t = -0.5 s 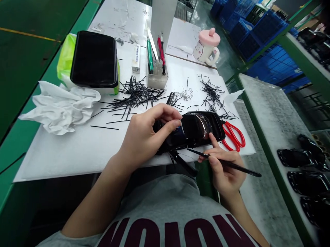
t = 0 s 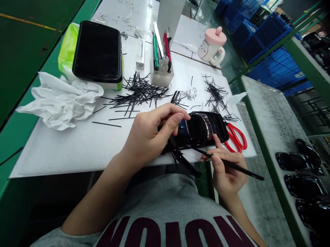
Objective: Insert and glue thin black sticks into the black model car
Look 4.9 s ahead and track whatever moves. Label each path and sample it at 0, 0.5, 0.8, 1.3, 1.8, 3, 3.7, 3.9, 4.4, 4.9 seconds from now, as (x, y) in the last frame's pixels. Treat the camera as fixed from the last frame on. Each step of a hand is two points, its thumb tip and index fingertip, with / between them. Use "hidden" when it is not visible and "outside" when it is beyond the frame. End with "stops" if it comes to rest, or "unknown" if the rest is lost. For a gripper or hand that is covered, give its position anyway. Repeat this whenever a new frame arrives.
black model car: (190, 130) (189, 130) (189, 130) (189, 130) (189, 130) (191, 130) (189, 132) (190, 132) (189, 132) (180, 134)
black tweezers: (229, 164) (229, 161) (229, 160) (231, 160) (231, 159) (234, 152) (234, 152) (233, 151) (291, 122) hidden
left hand: (184, 116)/(189, 122) (188, 116)/(184, 130) (188, 117)/(184, 131) (188, 116)/(184, 131) (187, 115)/(184, 132) (184, 112)/(184, 133) (184, 112)/(184, 132) (184, 112)/(183, 131) (160, 107)/(168, 115) (135, 119)/(141, 124)
right hand: (213, 159)/(215, 160) (211, 156)/(213, 155) (211, 155)/(214, 154) (215, 154)/(217, 154) (213, 153)/(215, 154) (213, 147)/(214, 152) (213, 149)/(214, 152) (213, 147)/(213, 152) (261, 116)/(261, 126) (175, 63)/(178, 63)

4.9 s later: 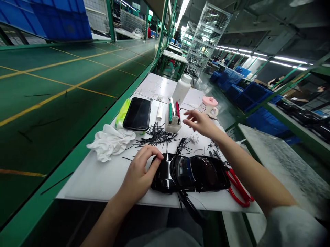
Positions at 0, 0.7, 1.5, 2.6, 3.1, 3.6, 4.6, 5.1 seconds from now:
thin metal needle tool: hidden (224, 125) (222, 195) (220, 194) (220, 193) (219, 192) (220, 195) (220, 197)
left hand: (158, 158)/(161, 162) (163, 163)/(165, 164) stops
right hand: (186, 121)/(188, 120) (234, 114)/(237, 126) (238, 198)/(241, 209) (233, 196)/(234, 205) (232, 194)/(235, 204) (232, 194)/(234, 203) (229, 197)/(232, 206) (230, 199)/(232, 208)

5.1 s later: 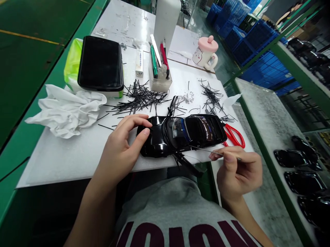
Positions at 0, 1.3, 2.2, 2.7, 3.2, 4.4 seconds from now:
black model car: (181, 134) (186, 138) (173, 133) (173, 133) (159, 141) (180, 134)
thin metal needle tool: (214, 153) (164, 57) hidden hidden hidden hidden
left hand: (149, 130)/(151, 129) (170, 167)/(169, 132) (152, 148)/(154, 114) (155, 152)/(156, 121) (155, 172)/(133, 149) (151, 129)/(145, 118)
right hand: (225, 154)/(227, 161) (161, 45)/(169, 53) unknown

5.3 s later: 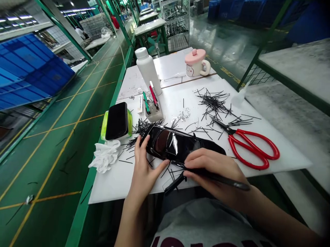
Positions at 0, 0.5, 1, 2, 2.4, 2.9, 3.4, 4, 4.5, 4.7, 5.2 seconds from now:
black tweezers: (211, 176) (192, 165) (191, 148) (225, 123) (206, 138) (206, 138) (206, 138) hidden hidden hidden hidden
short thin black stick: hidden hidden hidden hidden (164, 162) (164, 165) (163, 165) (165, 159) (173, 164) stops
left hand: (166, 159)/(149, 136) (166, 157)/(151, 136) (166, 158)/(150, 136) (163, 159)/(162, 155) (161, 162)/(157, 160) (161, 164)/(160, 165) (161, 165)/(159, 165) (163, 162)/(156, 159) (173, 165)/(163, 158) stops
right hand: (189, 175)/(187, 175) (176, 161)/(176, 166) (174, 154)/(176, 157) (215, 127)/(226, 135) (198, 116)/(197, 119) (181, 122)/(176, 128) (172, 117)/(171, 119) (165, 131)/(167, 132) (175, 163)/(180, 163) stops

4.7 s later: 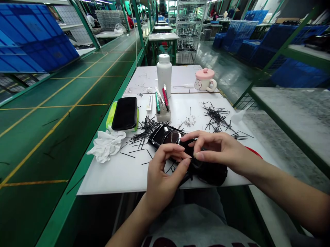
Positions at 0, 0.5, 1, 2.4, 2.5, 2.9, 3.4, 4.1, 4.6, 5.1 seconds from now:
left hand: (188, 160)/(184, 152) (188, 160)/(184, 151) (188, 161)/(184, 152) (189, 160)/(184, 153) (189, 160)/(184, 153) (189, 161)/(184, 153) (190, 161)/(186, 153) (191, 163)/(188, 159) (188, 164)/(189, 163) (189, 164)/(188, 163)

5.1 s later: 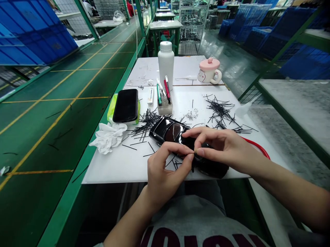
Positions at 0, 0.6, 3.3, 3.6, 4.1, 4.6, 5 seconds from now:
short thin black stick: (194, 152) (195, 153) (182, 147) (183, 149) (191, 155) (192, 155) (188, 155)
left hand: (190, 155)/(189, 154) (192, 155)/(183, 162) (180, 148)/(168, 156) (182, 150)/(170, 158) (189, 156)/(179, 165) (192, 157)/(185, 162) (184, 155)/(183, 158)

